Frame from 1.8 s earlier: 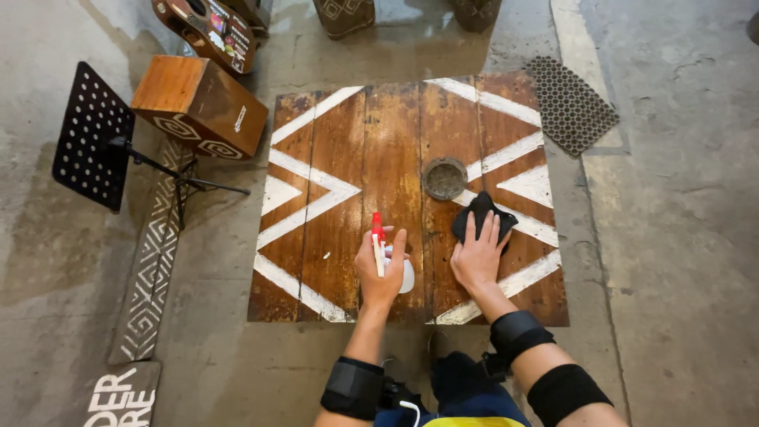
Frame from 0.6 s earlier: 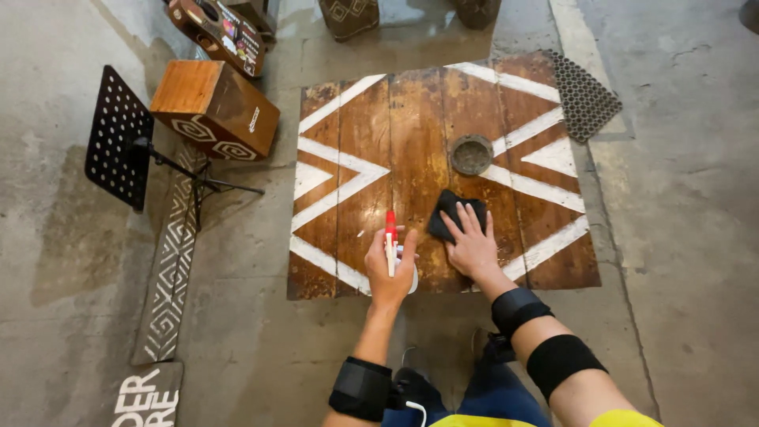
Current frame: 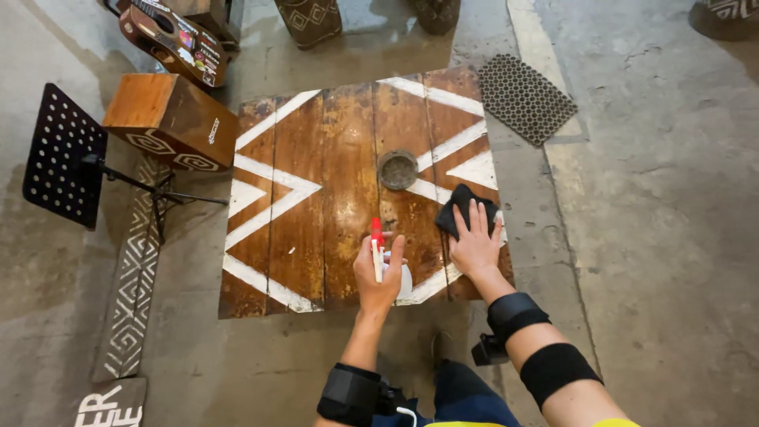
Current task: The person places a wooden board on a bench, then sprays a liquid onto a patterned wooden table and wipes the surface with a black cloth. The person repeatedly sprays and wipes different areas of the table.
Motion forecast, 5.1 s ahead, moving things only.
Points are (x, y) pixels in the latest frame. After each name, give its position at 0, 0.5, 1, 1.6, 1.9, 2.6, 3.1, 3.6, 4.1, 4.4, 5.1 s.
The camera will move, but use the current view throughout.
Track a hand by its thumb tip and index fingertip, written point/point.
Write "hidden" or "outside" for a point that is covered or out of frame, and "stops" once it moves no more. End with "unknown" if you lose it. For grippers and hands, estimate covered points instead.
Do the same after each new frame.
white spray bottle with red nozzle: (388, 262) (355, 286) (291, 332) (324, 328) (369, 322) (342, 327) (293, 335) (360, 316) (467, 300) (481, 294) (440, 252)
black cloth: (466, 212) (446, 242) (362, 265) (379, 273) (425, 259) (437, 283) (364, 287) (413, 303) (506, 268) (497, 250) (468, 213)
left hand: (400, 239)/(391, 234) (365, 262)/(358, 256) (301, 309)/(298, 302) (338, 304)/(334, 297) (384, 299)/(378, 294) (353, 301)/(349, 298) (300, 309)/(299, 307) (379, 297)/(371, 293) (489, 290)/(484, 280) (505, 275)/(496, 266) (465, 242)/(459, 231)
right hand: (452, 238)/(457, 205) (425, 264)/(431, 235) (348, 291)/(345, 261) (376, 299)/(368, 271) (417, 286)/(416, 257) (417, 307)/(425, 277) (368, 317)/(354, 292) (409, 300)/(421, 270) (505, 265)/(491, 248) (491, 246)/(505, 221) (472, 212)/(463, 215)

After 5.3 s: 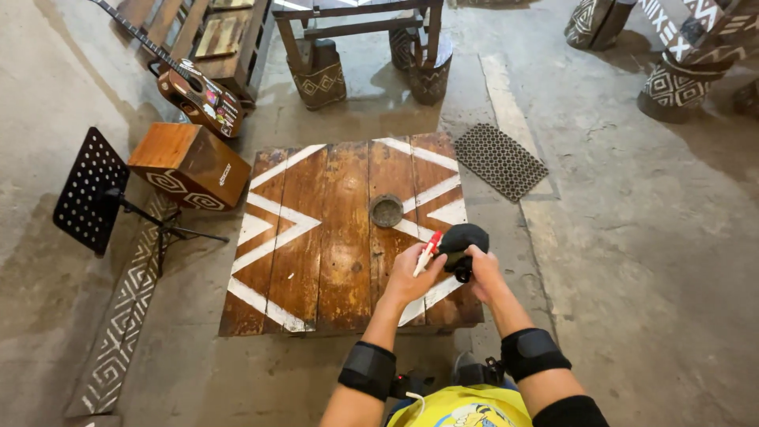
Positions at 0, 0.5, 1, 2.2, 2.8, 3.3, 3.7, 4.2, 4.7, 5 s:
white spray bottle with red nozzle: (421, 270) (438, 254) (438, 243) (438, 253) (430, 265) (410, 284) (409, 306) (417, 324) (434, 344) (419, 306)
black cloth: (463, 248) (475, 232) (475, 220) (470, 216) (480, 225) (471, 240) (491, 254) (497, 274) (505, 290) (481, 276)
left hand: (444, 258)/(435, 252) (459, 227)/(442, 230) (457, 217)/(440, 221) (459, 228)/(440, 235) (454, 246)/(432, 253) (435, 268)/(417, 268) (437, 305)/(418, 297) (446, 320)/(426, 311) (459, 329)/(438, 315) (437, 287)/(421, 287)
right hand: (468, 249)/(463, 251) (477, 232)/(471, 231) (477, 221)/(470, 218) (471, 216)/(465, 215) (482, 223)/(477, 221) (473, 239)/(469, 232) (493, 253)/(492, 248) (499, 275)/(494, 267) (507, 292)/(500, 282) (486, 279)/(481, 275)

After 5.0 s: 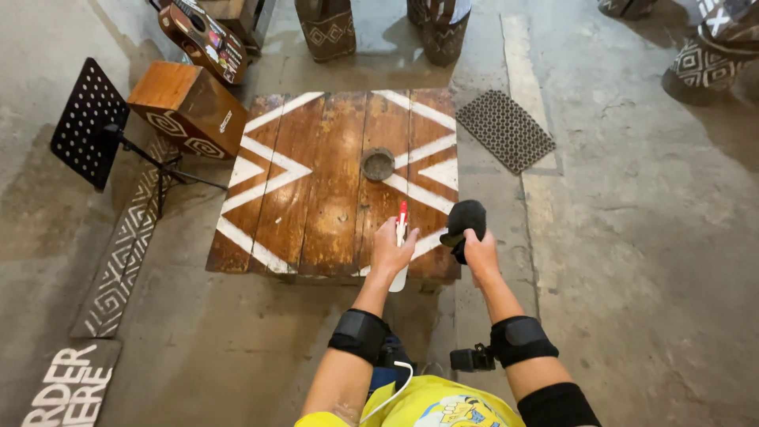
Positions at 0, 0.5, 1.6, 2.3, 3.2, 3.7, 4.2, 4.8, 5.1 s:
white spray bottle with red nozzle: (400, 247) (383, 168) (393, 126) (374, 118) (374, 115) (361, 138) (340, 138) (334, 138) (353, 130)
black cloth: (465, 227) (449, 174) (458, 116) (426, 122) (446, 113) (421, 126) (391, 132) (369, 130) (398, 124)
round gray ashtray: (377, 164) (377, 164) (377, 164) (377, 164) (377, 164) (377, 164) (348, 152) (332, 147) (329, 148)
left hand: (418, 230)/(403, 229) (399, 160)/(393, 157) (402, 115)/(394, 108) (381, 105)/(373, 100) (380, 103)/(373, 99) (363, 123)/(358, 121) (344, 124)/(339, 121) (339, 125)/(333, 121) (356, 117)/(354, 115)
right hand: (468, 229)/(465, 227) (451, 174)/(450, 173) (460, 121)/(467, 113) (408, 143)/(415, 115) (433, 131)/(439, 107) (403, 145)/(407, 122) (373, 154)/(375, 130) (356, 156)/(352, 134) (387, 145)/(385, 125)

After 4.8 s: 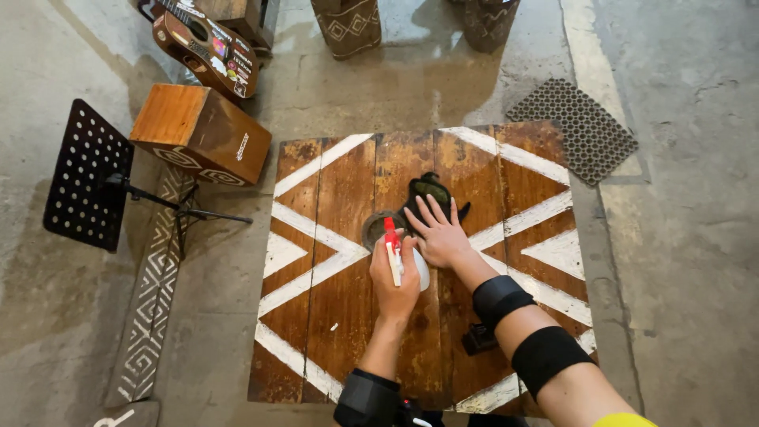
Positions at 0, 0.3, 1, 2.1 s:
white spray bottle with red nozzle: (402, 259) (428, 245) (433, 257) (411, 281)
black cloth: (431, 203) (468, 193) (539, 212) (451, 237)
left hand: (408, 240)/(398, 233) (431, 227)/(426, 220) (435, 240)/(430, 233) (418, 264)/(411, 252)
right hand: (415, 239)/(407, 209) (454, 221)/(451, 194) (512, 227)/(529, 203) (442, 271)/(434, 243)

